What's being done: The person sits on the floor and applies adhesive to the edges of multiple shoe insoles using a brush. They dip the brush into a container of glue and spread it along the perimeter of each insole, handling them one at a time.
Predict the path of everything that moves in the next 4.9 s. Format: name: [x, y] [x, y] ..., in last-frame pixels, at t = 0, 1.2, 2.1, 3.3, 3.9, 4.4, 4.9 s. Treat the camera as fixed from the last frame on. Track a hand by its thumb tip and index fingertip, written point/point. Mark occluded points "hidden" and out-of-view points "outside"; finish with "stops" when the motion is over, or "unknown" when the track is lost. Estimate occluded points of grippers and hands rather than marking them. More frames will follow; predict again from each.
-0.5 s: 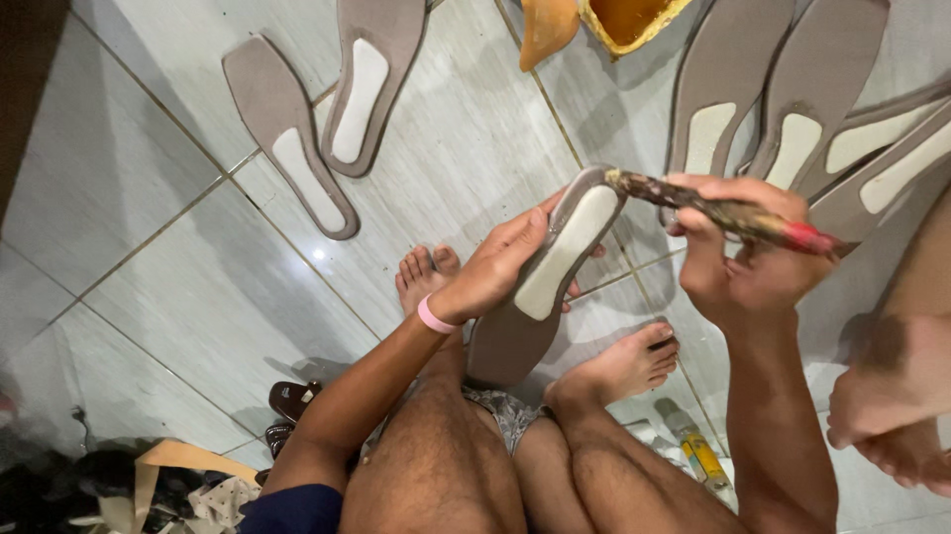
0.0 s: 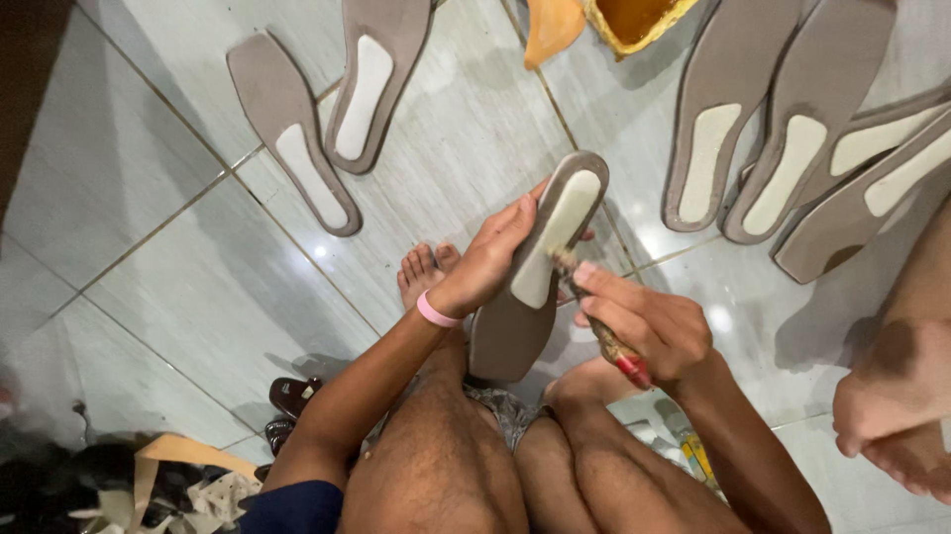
glue brush with red tip: [600, 319] [721, 290] [767, 299] [917, 246] [718, 251] [766, 248] outside
taupe insole with white pad: [538, 270] [538, 226] [590, 181] [613, 168] stops
taupe insole with white pad: [380, 53] [380, 53] [380, 53] [380, 53] [405, 35] [472, 84] [486, 102]
left hand: [531, 193]/[570, 170] [603, 230]/[587, 219] [549, 158]/[613, 130] [427, 134]/[426, 118] [426, 99]/[367, 60] [486, 162]/[476, 120] [499, 181]/[482, 100]
right hand: [597, 302]/[607, 293] [741, 298]/[757, 262] [788, 313]/[796, 286] [950, 230]/outside [724, 253]/[724, 240] [772, 255]/[778, 239] outside

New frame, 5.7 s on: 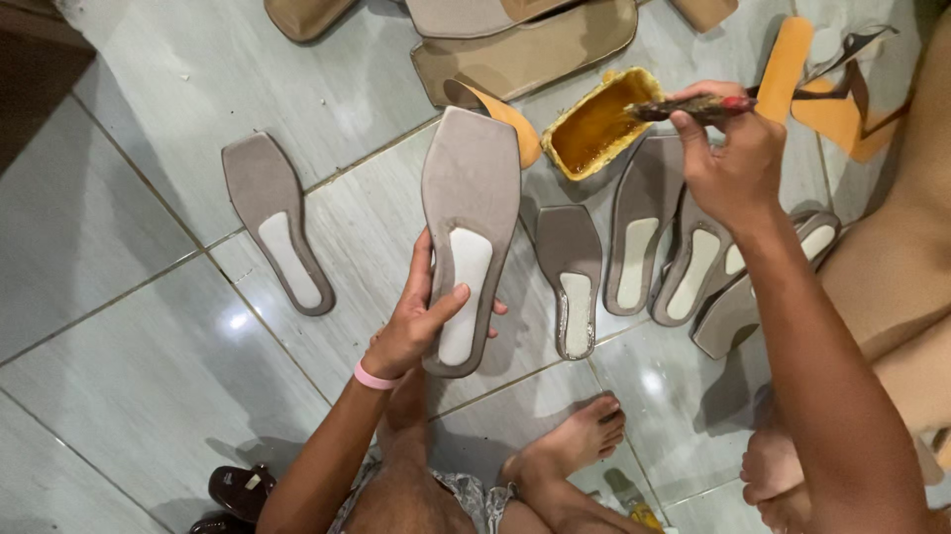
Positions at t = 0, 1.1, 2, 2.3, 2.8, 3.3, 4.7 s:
glue brush with red tip: [691, 108] [749, 138] [770, 213] [832, 225] [697, 304] [653, 326] [656, 357]
taupe insole with white pad: [470, 237] [576, 279] [563, 260] [547, 282] [532, 305] [532, 302] [511, 290]
left hand: [468, 290]/[444, 215] [534, 342]/[543, 246] [503, 274]/[491, 230] [527, 298]/[510, 250] [520, 288]/[516, 267] [545, 316]/[530, 278] [511, 294]/[489, 264]
right hand: [681, 112]/[683, 104] [689, 190]/[764, 127] [718, 218]/[779, 206] [836, 232]/[859, 208] [658, 296]/[682, 273] [614, 318]/[643, 300] [620, 346]/[647, 335]

